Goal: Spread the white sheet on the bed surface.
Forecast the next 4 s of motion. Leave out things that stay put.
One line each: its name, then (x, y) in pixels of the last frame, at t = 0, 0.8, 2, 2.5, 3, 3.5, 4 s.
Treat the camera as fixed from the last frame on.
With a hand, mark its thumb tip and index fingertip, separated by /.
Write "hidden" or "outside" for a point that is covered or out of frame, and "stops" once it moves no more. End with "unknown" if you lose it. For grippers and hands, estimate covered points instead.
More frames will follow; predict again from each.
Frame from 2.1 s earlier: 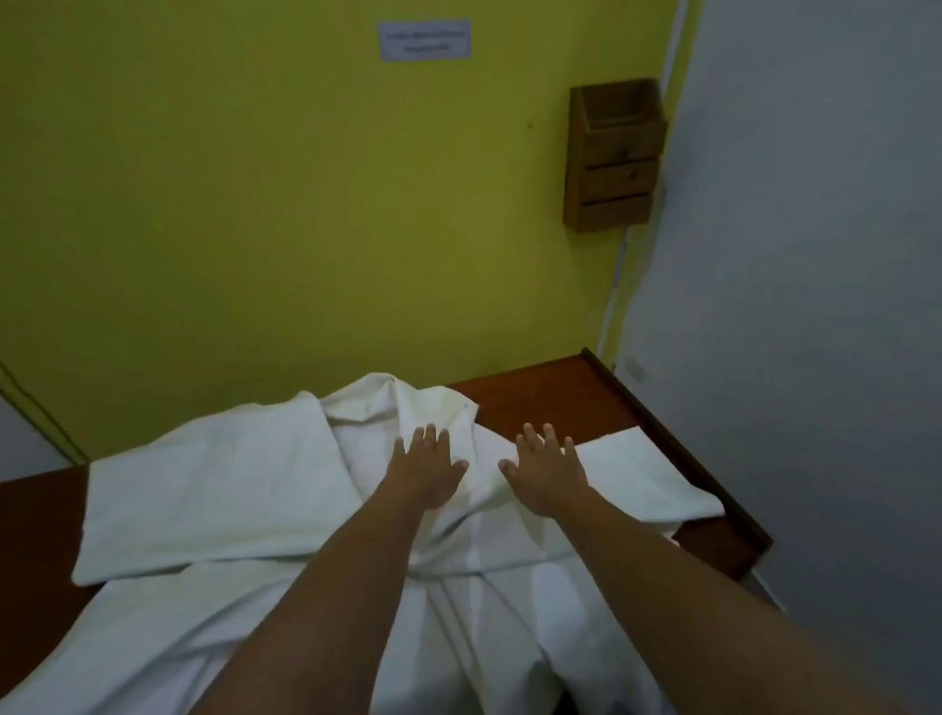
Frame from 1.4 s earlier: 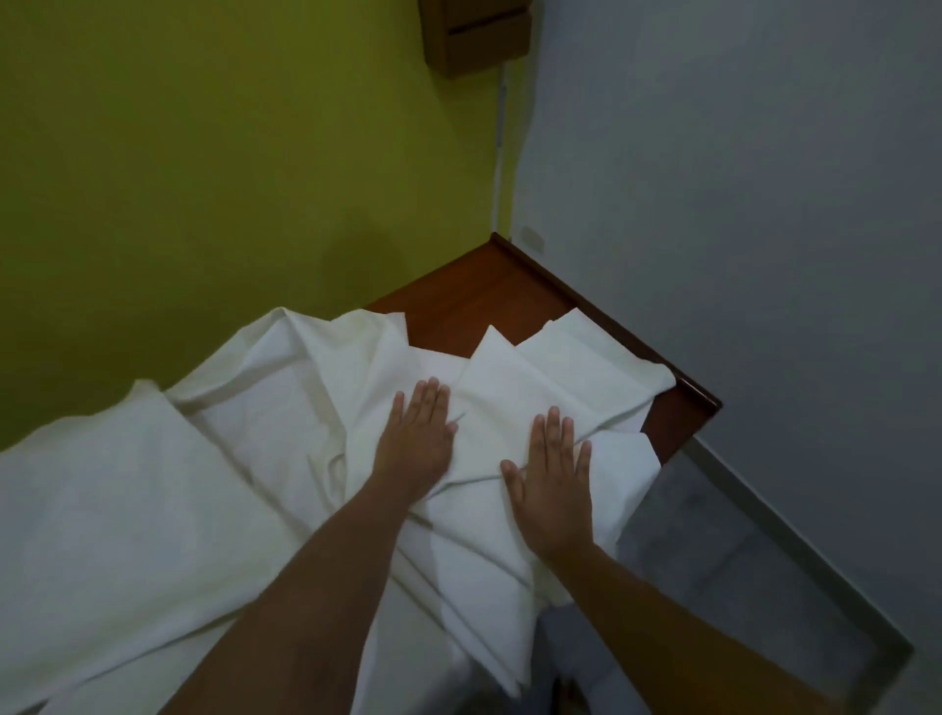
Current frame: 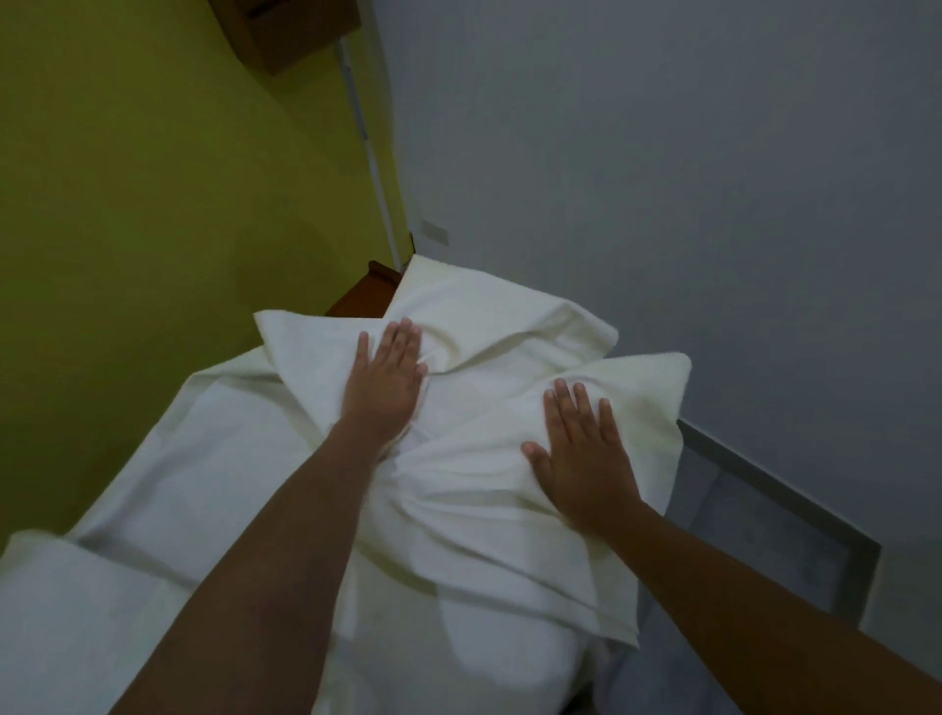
white sheet: (361, 501) (358, 516) (315, 479) (314, 500) (322, 526) (316, 533) (349, 499)
left hand: (416, 363)/(408, 331) (451, 400)/(428, 371) (405, 340)/(387, 308) (481, 364)/(459, 326) (492, 396)/(465, 361) (502, 433)/(470, 392) (577, 403)/(546, 367)
right hand: (528, 440)/(554, 397) (475, 427)/(513, 384) (574, 366)/(616, 337) (577, 418)/(613, 385) (591, 420)/(615, 383) (617, 422)/(649, 385) (660, 404)/(666, 368)

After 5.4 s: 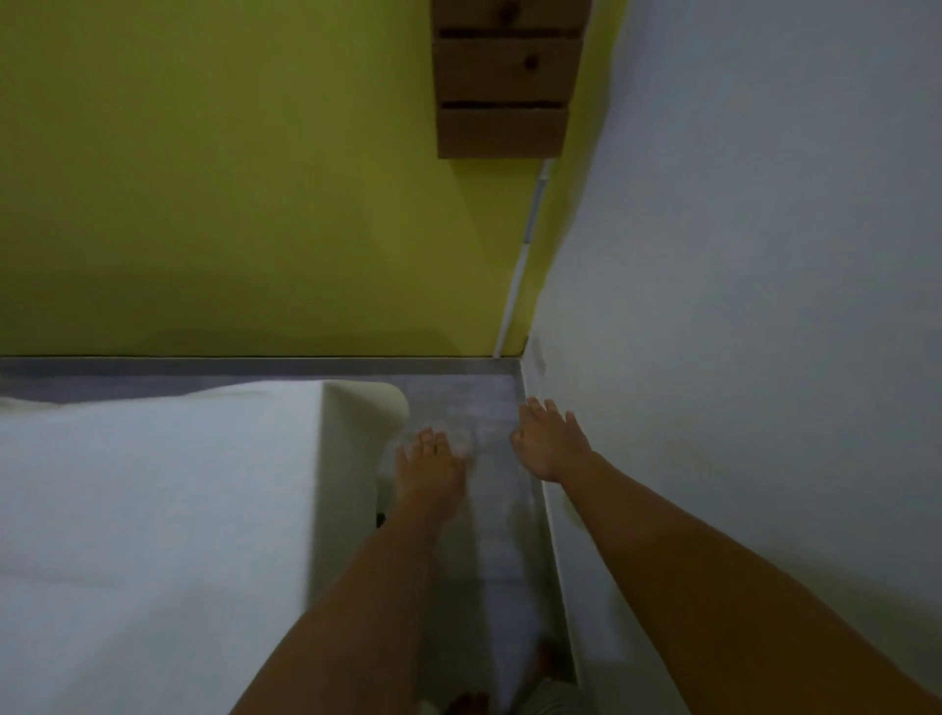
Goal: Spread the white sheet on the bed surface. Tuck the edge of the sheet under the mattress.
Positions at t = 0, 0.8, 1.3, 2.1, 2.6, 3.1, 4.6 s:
white sheet: (155, 538) (155, 538) (155, 538) outside outside outside outside
left hand: (457, 455)/(438, 431) (332, 287)/(308, 284) (78, 321)/(41, 332) outside outside outside outside
right hand: (515, 431)/(525, 406) (385, 266)/(380, 252) (145, 268)/(133, 259) outside outside outside outside

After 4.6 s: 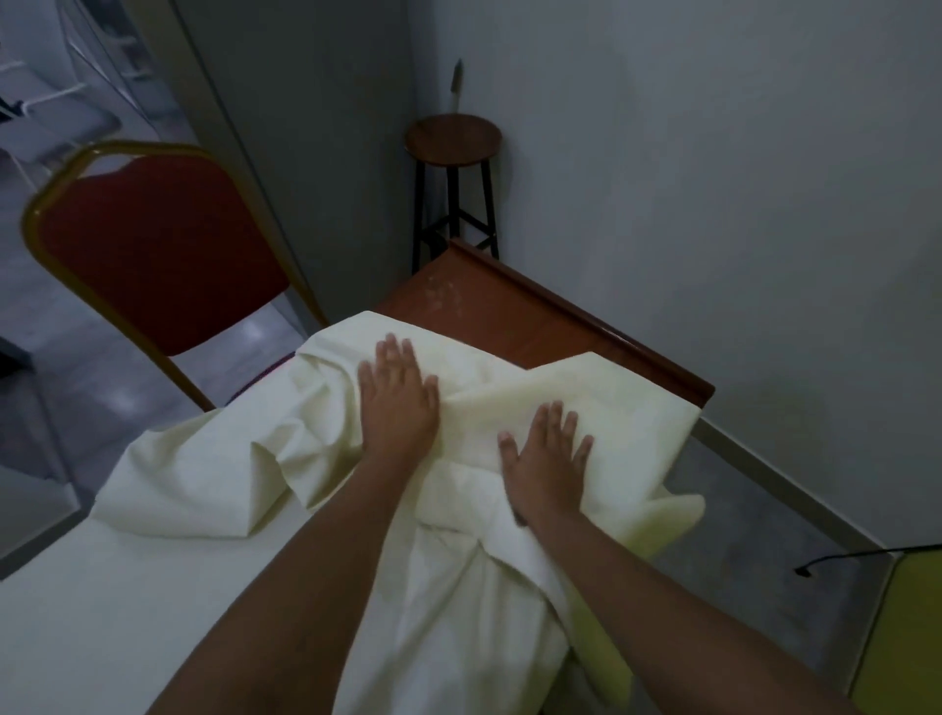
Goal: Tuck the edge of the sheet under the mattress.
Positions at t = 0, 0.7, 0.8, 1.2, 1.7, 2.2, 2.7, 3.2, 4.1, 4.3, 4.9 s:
white sheet: (302, 538) (397, 431) (411, 413) (448, 391) (456, 409) (472, 389) (451, 364) (473, 383) (476, 375) (481, 368) (489, 365)
left hand: (429, 373)/(402, 336) (508, 351)/(468, 327) (523, 338)/(482, 317) (588, 303)/(546, 276) (524, 278)/(488, 256) (509, 277)/(464, 262) (566, 280)/(532, 256) (511, 274)/(481, 250) (480, 256)/(447, 240) (491, 251)/(457, 232) (513, 258)/(488, 224)
right hand: (509, 431)/(551, 403) (612, 387)/(649, 371) (631, 375)/(667, 359) (687, 356)/(710, 347) (597, 342)/(618, 323) (639, 357)/(669, 340) (625, 324)/(658, 309) (624, 351)/(651, 334) (617, 324)/(620, 328) (604, 334)/(621, 323) (599, 329)/(621, 319)

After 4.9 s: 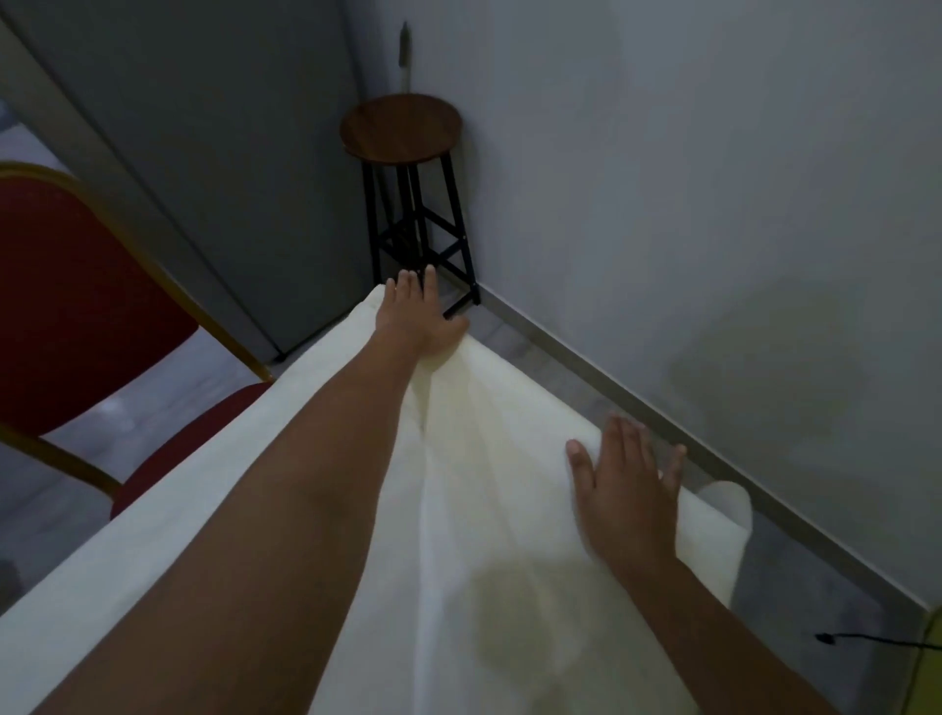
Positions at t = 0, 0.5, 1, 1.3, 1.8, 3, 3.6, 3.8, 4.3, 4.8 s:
white sheet: (397, 545) (383, 555) (391, 553) (324, 615) outside outside outside outside outside outside
left hand: (459, 314)/(425, 264) (412, 300)/(389, 278) (448, 312)/(421, 293) (473, 339)/(455, 313) (527, 565)/(494, 508) (617, 450)/(562, 422) (528, 431)/(479, 447) (538, 444)/(490, 468) (442, 322)/(398, 345) (393, 299)/(355, 325)
right hand: (576, 443)/(610, 411) (623, 441)/(630, 452) (600, 455)/(627, 432) (642, 475)/(667, 437) (686, 552)/(708, 504) (675, 427)/(665, 394) (582, 346)/(550, 322) (564, 328)/(527, 310) (457, 300)/(425, 287) (413, 305)/(392, 315)

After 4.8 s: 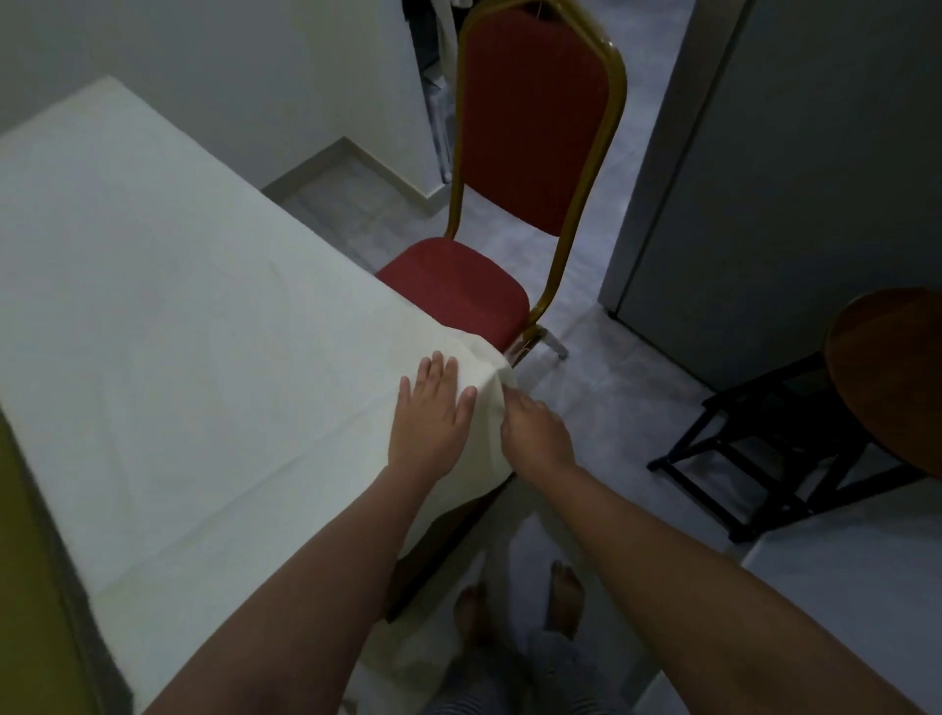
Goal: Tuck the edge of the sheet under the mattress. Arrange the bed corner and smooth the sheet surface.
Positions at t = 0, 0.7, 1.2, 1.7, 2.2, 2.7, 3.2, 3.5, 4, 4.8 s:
white sheet: (184, 361) (185, 355) (187, 358) (231, 371) (224, 372) (210, 358) (204, 369) (207, 372) (203, 377) (211, 381)
right hand: (505, 414)/(500, 394) (502, 407)/(513, 403) (505, 398)/(519, 378) (527, 478)/(537, 442) (512, 490)/(527, 488) (510, 401)/(508, 406) (497, 400)/(492, 396) (555, 397)/(554, 402) (567, 382)/(563, 382) (503, 417)/(509, 426)

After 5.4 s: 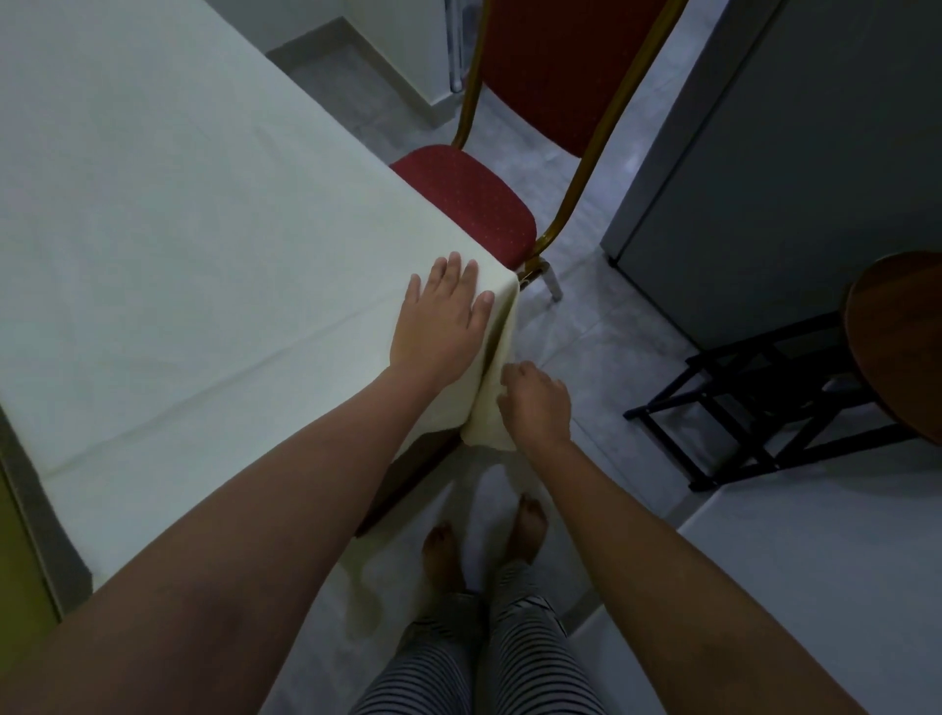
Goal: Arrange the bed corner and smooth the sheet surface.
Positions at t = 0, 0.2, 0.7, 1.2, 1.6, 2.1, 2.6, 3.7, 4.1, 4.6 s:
white sheet: (184, 251) (162, 246) (71, 271) (63, 271) (59, 294) (36, 321) (46, 325) (101, 310) (117, 286) (149, 247)
left hand: (482, 291)/(468, 258) (461, 290)/(459, 262) (365, 368)/(356, 331) (152, 548)/(143, 515) (125, 670)/(134, 644) (128, 662)/(148, 672) (159, 656)/(175, 680) (176, 643)/(202, 645) (233, 606)/(226, 604) outside
right hand: (510, 389)/(509, 381) (533, 392)/(526, 393) (492, 383)/(484, 377) (277, 447)/(270, 401) (226, 505)/(216, 463) (182, 546)/(173, 493) (184, 546)/(177, 493) (162, 572)/(132, 519) (172, 555)/(139, 516) (97, 587)/(73, 537)

